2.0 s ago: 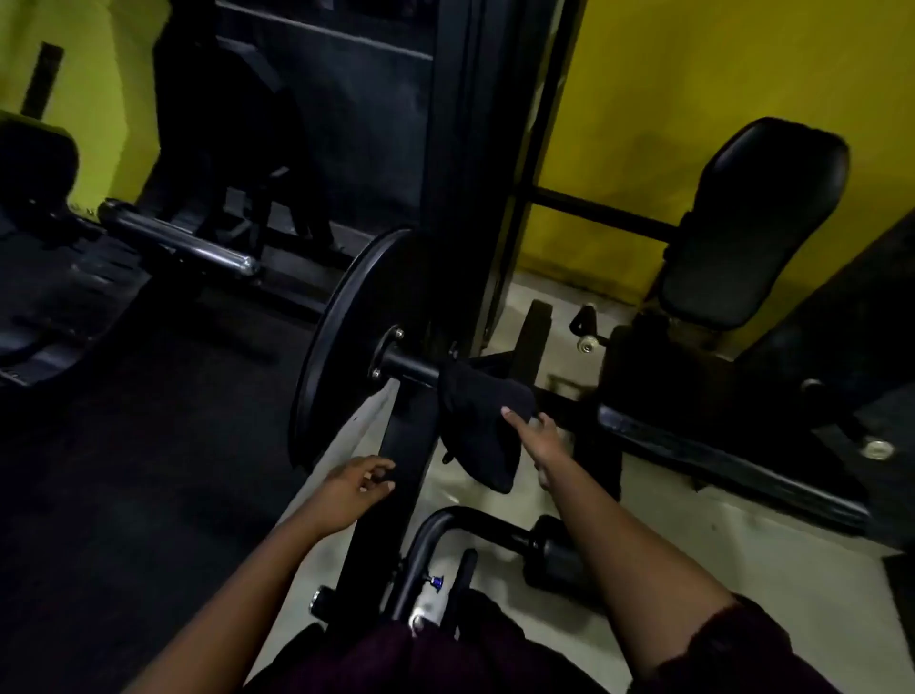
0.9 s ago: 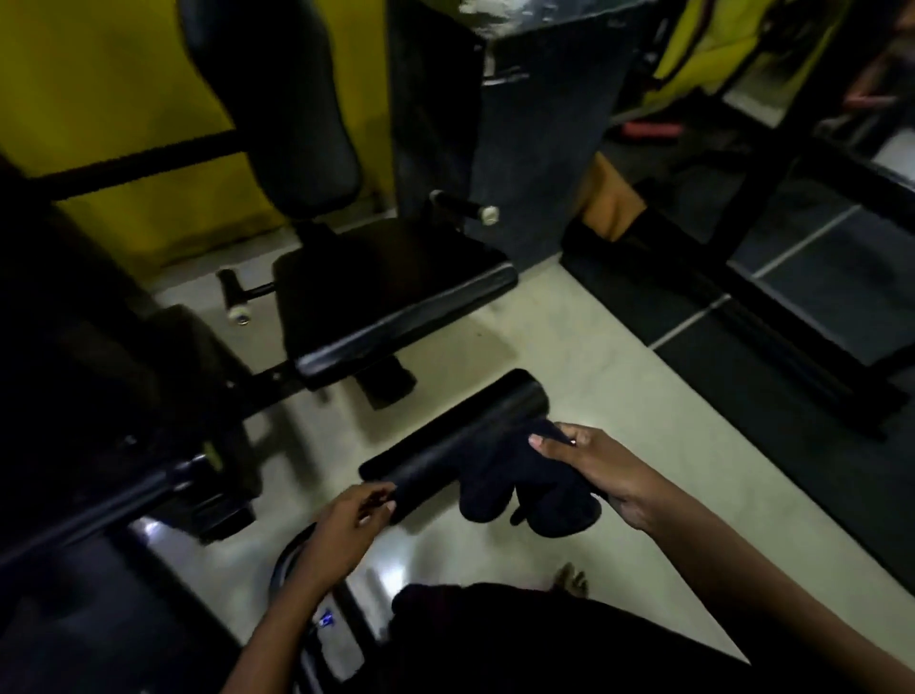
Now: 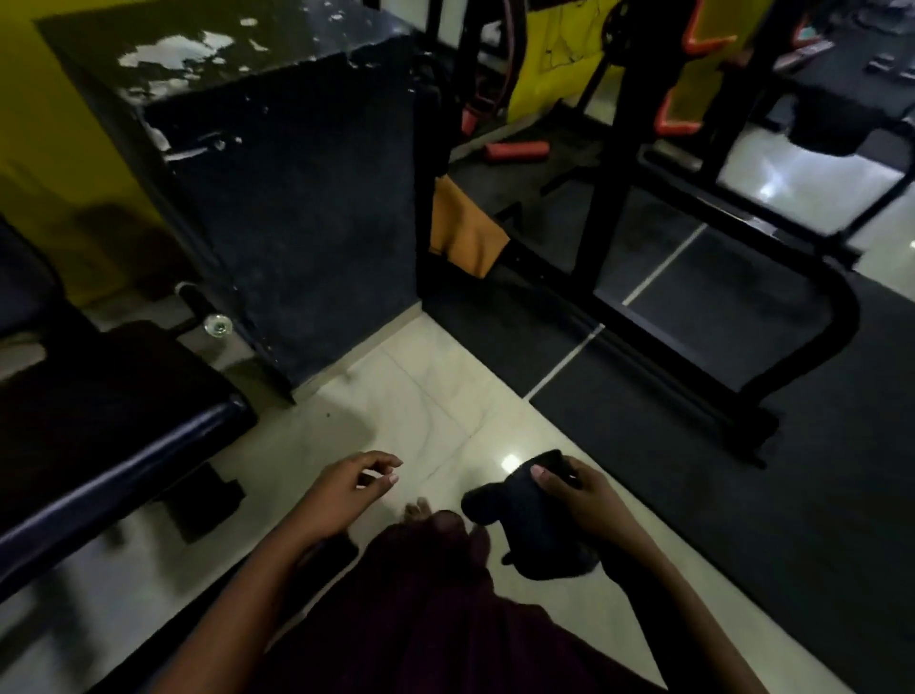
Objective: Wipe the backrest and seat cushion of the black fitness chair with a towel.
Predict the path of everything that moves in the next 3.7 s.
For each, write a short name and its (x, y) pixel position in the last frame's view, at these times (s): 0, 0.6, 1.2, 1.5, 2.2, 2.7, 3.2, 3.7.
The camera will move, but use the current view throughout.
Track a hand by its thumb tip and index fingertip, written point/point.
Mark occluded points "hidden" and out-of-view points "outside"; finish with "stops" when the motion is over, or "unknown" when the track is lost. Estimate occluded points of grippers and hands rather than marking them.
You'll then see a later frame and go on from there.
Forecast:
dark towel: (532, 518) (310, 287) (121, 275) (28, 333) outside outside outside outside
left hand: (394, 478)/(405, 468) (212, 382)/(215, 366) (142, 409)/(159, 417) outside/(39, 409) outside outside outside outside
right hand: (532, 464)/(529, 470) (278, 256)/(289, 270) (71, 267)/(64, 283) outside outside outside outside outside

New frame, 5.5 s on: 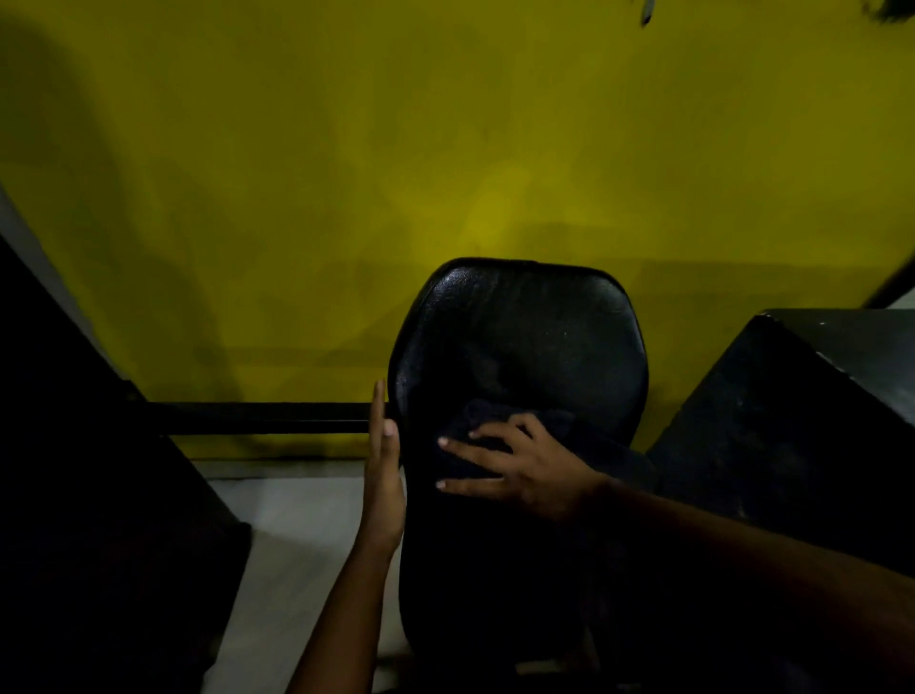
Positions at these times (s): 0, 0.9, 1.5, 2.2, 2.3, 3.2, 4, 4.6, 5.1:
dark towel: (515, 458) (580, 404) (540, 357) (471, 478) (478, 500) (550, 511) (475, 573) (527, 635) (575, 533)
left hand: (429, 431)/(399, 375) (453, 418)/(384, 378) (436, 425)/(387, 384) (407, 463)/(373, 420) (406, 464)/(378, 425) (455, 535)/(410, 458) (383, 559)/(419, 528) (426, 568)/(411, 521) (428, 560)/(405, 520)
right hand: (483, 469)/(442, 457) (549, 410)/(546, 354) (504, 350)/(491, 291) (440, 511)/(409, 464) (445, 531)/(415, 488) (524, 517)/(503, 475) (439, 581)/(417, 539) (500, 624)/(473, 611) (555, 510)/(540, 481)

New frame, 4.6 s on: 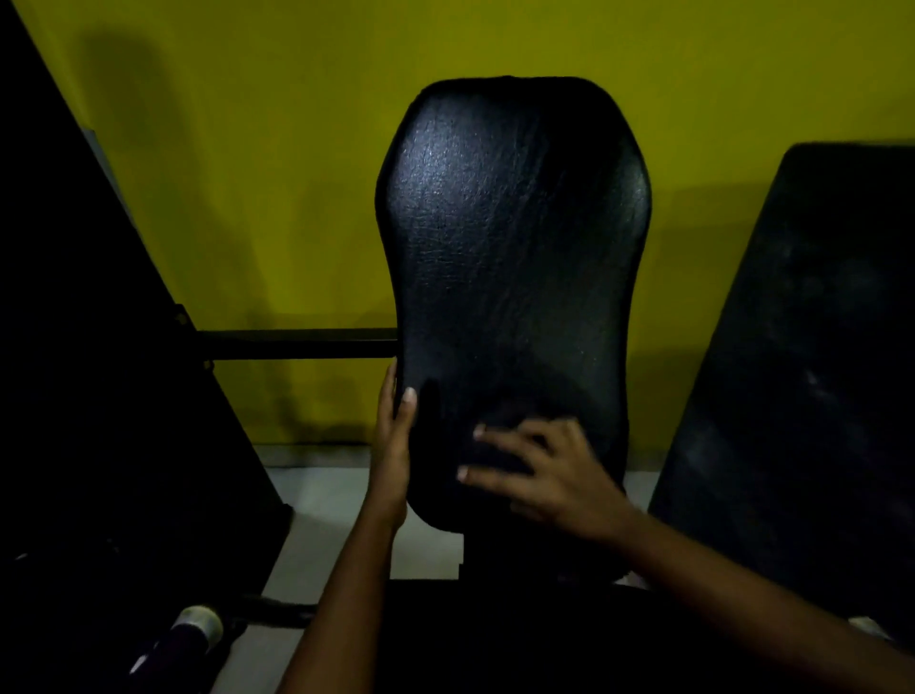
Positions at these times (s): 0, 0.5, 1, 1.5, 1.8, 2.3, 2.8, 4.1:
dark towel: (532, 472) (582, 357) (554, 510) (437, 268) (450, 392) (479, 241) (415, 178) (597, 339)
left hand: (413, 385)/(403, 356) (420, 390)/(398, 356) (407, 382)/(397, 357) (365, 369)/(380, 346) (359, 388)/(382, 377) (382, 323)/(355, 291) (432, 276)/(378, 241) (443, 289)/(382, 254)
right hand: (502, 468)/(465, 436) (558, 338)/(534, 292) (521, 531)/(489, 492) (414, 294)/(385, 243) (422, 427)/(385, 388) (450, 257)/(406, 233) (382, 185)/(359, 164) (597, 297)/(646, 250)

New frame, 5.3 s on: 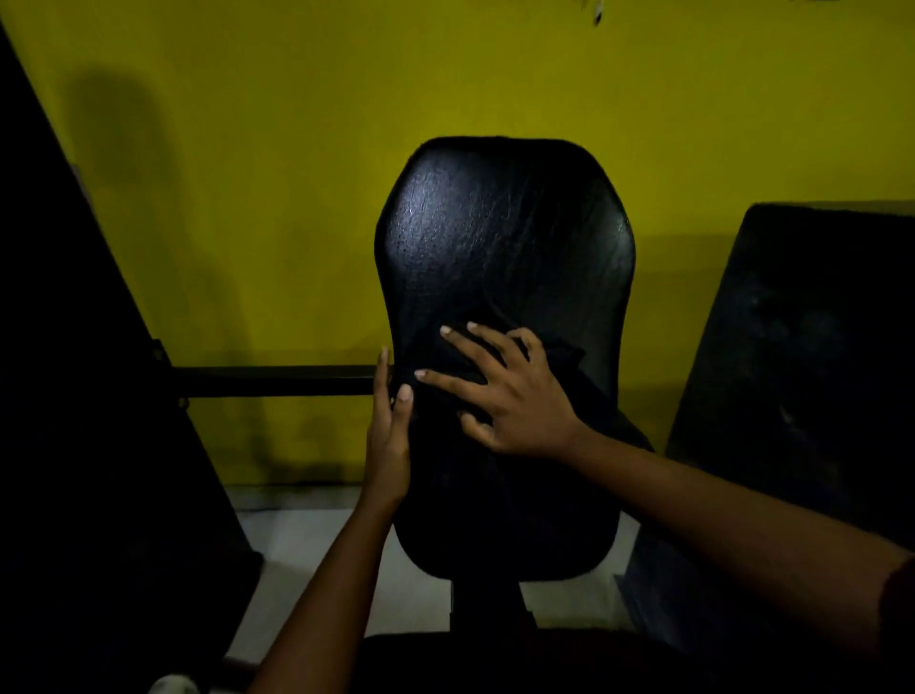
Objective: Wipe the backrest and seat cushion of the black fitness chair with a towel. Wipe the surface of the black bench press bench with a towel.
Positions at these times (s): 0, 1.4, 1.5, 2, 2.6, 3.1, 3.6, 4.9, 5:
dark towel: (500, 386) (518, 523) (505, 536) (531, 496) (557, 558) (580, 582) outside hidden hidden
left hand: (419, 382)/(392, 342) (413, 434)/(393, 392) (413, 436)/(393, 391) (409, 439)/(391, 404) (421, 448)/(391, 409) (431, 534)/(399, 495) outside unknown
right hand: (463, 406)/(425, 363) (477, 555)/(454, 493) (460, 577)/(432, 519) (490, 499)/(449, 460) (529, 586)/(490, 566) outside/(543, 609) outside unknown

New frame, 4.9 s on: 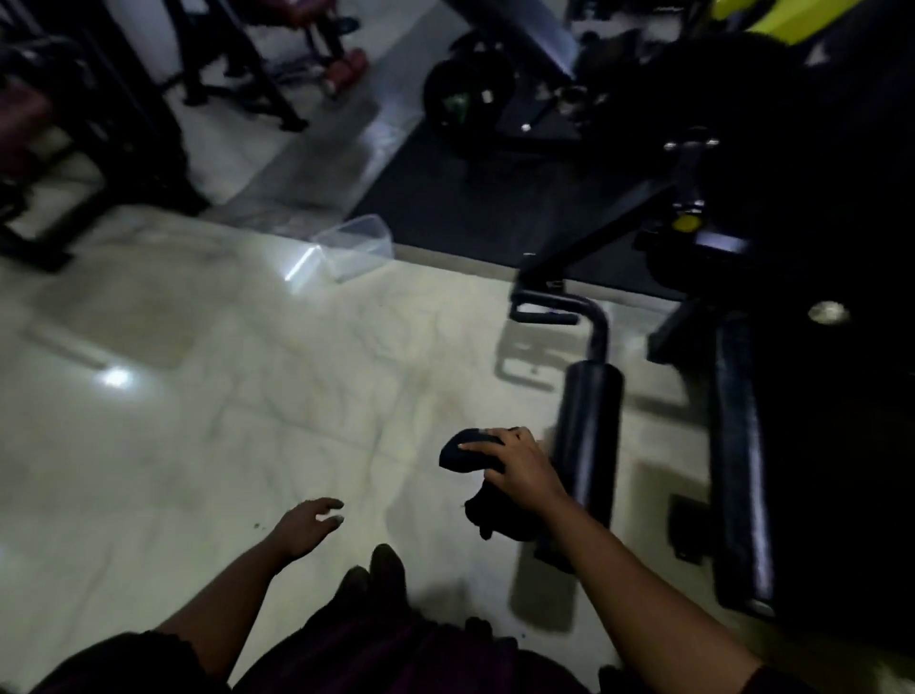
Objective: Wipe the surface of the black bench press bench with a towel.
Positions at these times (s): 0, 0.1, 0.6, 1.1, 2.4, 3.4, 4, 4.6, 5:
dark towel: (497, 484) (449, 468) (391, 350) (404, 188) outside outside outside outside outside
left hand: (336, 519)/(339, 507) (289, 507)/(294, 497) (260, 374)/(266, 372) (318, 186)/(323, 189) outside outside stops
right hand: (484, 466)/(456, 438) (437, 447)/(411, 423) (382, 334)/(366, 319) (399, 175)/(390, 171) outside outside outside outside outside

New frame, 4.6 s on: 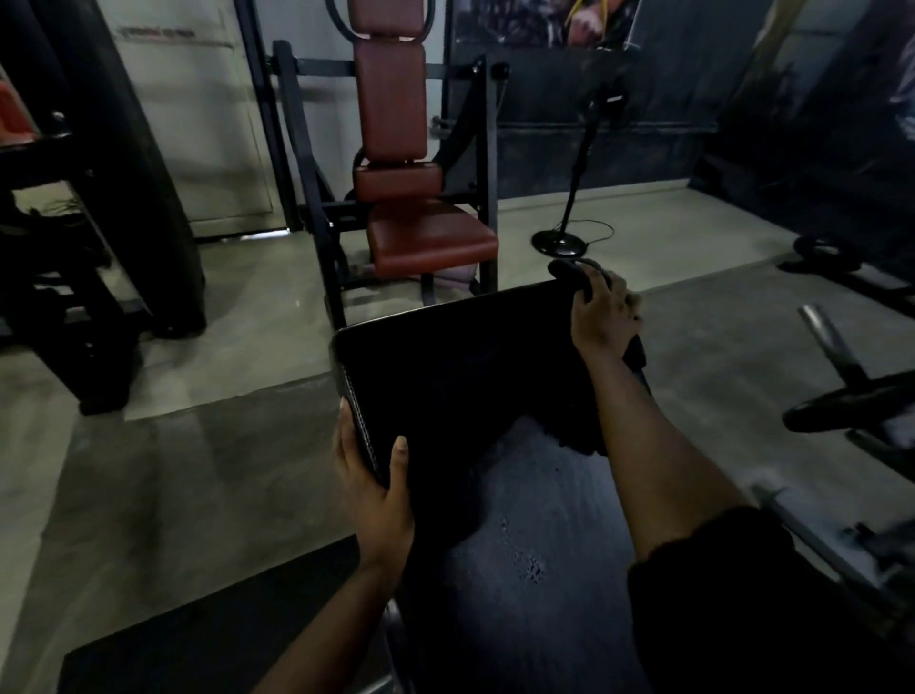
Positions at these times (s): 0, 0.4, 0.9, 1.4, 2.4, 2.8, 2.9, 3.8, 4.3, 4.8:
dark towel: (589, 351) (441, 397) (562, 494) (469, 518) (568, 471) (647, 606) (661, 578) (693, 641) (498, 607) outside
left hand: (399, 437)/(348, 397) (379, 440)/(344, 402) (391, 483)/(350, 423) (450, 455)/(495, 412) (434, 500)/(475, 455) (435, 501)/(476, 456) (434, 500)/(475, 455) (435, 501)/(480, 456) (430, 517)/(461, 481) (514, 682)/(507, 616)
right hand: (579, 288)/(586, 262) (407, 389)/(411, 335) (557, 436)/(584, 396) (425, 454)/(471, 423) (559, 447)/(596, 418) (653, 590)/(696, 587) (657, 554)/(702, 549) (696, 624)/(734, 627) (470, 582)/(527, 562) outside

